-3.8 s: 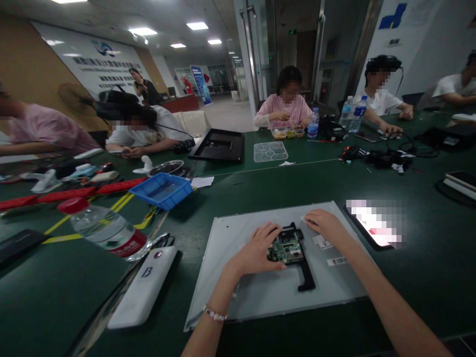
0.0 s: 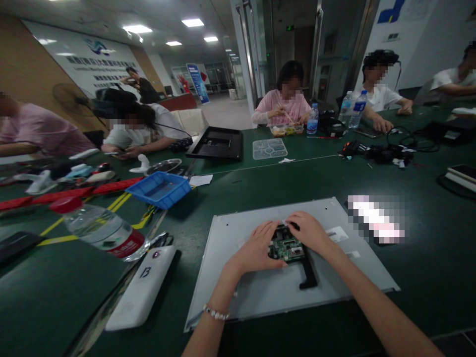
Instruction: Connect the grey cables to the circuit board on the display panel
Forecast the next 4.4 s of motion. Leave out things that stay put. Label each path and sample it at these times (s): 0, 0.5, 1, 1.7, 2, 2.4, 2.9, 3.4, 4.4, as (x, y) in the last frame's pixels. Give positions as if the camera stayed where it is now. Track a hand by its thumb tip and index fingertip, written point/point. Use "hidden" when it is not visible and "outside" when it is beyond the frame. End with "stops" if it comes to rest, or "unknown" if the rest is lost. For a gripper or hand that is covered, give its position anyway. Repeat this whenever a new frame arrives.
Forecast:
right hand: (290, 224)/(285, 224) (289, 225)/(285, 225) (290, 221)/(286, 222) (290, 224)/(285, 225) (290, 223)/(285, 224) (313, 214)/(306, 213) (321, 223)/(313, 218) (314, 222)/(311, 222) (314, 222)/(311, 223)

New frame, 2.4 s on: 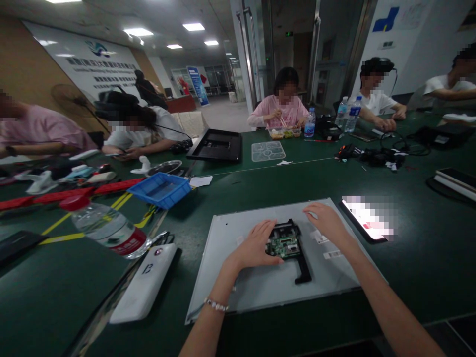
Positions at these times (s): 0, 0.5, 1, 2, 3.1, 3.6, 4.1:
right hand: (309, 214)/(302, 213) (316, 223)/(308, 218) (310, 221)/(307, 221) (309, 221)/(306, 222) (286, 224)/(283, 226) stops

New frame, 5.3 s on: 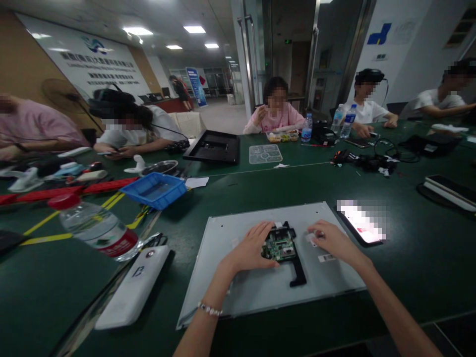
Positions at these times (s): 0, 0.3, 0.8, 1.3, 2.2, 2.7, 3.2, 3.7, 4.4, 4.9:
right hand: (316, 238)/(308, 231) (315, 238)/(311, 238) (317, 236)/(314, 234) (317, 242)/(311, 236) (319, 240)/(311, 238) (312, 241)/(309, 240) (285, 231)/(278, 229) (298, 217)/(292, 216) (298, 222)/(295, 221) (283, 225)/(280, 227)

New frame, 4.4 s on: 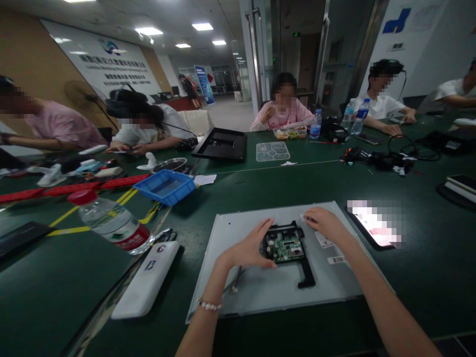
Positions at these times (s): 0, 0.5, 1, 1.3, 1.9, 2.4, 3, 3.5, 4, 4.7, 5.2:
small white tape piece: hidden hidden hidden hidden hidden (317, 234) (308, 247) stops
left hand: (274, 270)/(273, 220) (274, 270)/(274, 221) (274, 270)/(274, 221) (274, 271)/(274, 221) (286, 258)/(284, 222) (290, 252)/(290, 225) (305, 268)/(312, 245) (301, 267)/(309, 250) (300, 264)/(310, 250) (286, 229)/(287, 227) (291, 211)/(292, 214)
right hand: (306, 221)/(303, 220) (291, 224)/(288, 225) (289, 226)/(285, 227) (290, 226)/(285, 227) (324, 231)/(316, 225) (322, 234)/(316, 230) (312, 244)/(308, 243) (310, 246)/(306, 247) (310, 246)/(306, 245) (316, 245)/(311, 242) (317, 243)/(311, 240)

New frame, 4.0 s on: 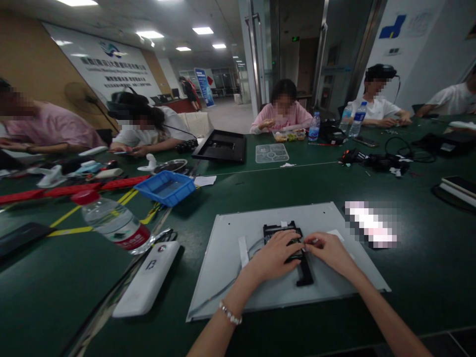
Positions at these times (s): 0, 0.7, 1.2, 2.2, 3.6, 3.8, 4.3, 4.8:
small white tape piece: hidden hidden hidden (306, 221) (305, 219) (305, 219) (293, 218) (278, 222)
small white tape piece: (304, 246) (306, 246) (307, 245) (313, 240) hidden hidden hidden hidden
left hand: (298, 263)/(308, 249) (285, 229)/(286, 227) (290, 211)/(291, 214) (240, 236)/(244, 226) (280, 272)/(277, 224) (279, 269)/(277, 221) stops
right hand: (308, 245)/(304, 244) (314, 244)/(309, 242) (315, 242)/(309, 240) (317, 240)/(314, 240) (310, 223)/(306, 222) (311, 223)/(306, 222) (296, 219)/(292, 219) (283, 226)/(279, 228)

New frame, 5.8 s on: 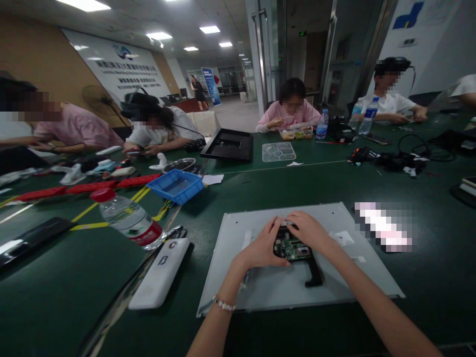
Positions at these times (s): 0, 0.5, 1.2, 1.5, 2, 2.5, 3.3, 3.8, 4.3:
small white tape piece: hidden hidden hidden hidden hidden (331, 226) (314, 244) (313, 244) (315, 249)
left hand: (289, 268)/(282, 217) (289, 240)/(287, 216) (280, 228)/(288, 230) (280, 227)/(287, 228) (285, 223)/(285, 229) (240, 206)/(240, 200) (311, 257)/(319, 248) (312, 260)/(318, 252) (255, 235)/(260, 223)
right hand: (289, 225)/(285, 222) (335, 229)/(328, 224) (335, 235)/(328, 230) (336, 234)/(328, 230) (334, 234)/(332, 234) (334, 226)/(330, 223) (317, 244)/(317, 242) (318, 247)/(315, 245) (323, 239)/(320, 239)

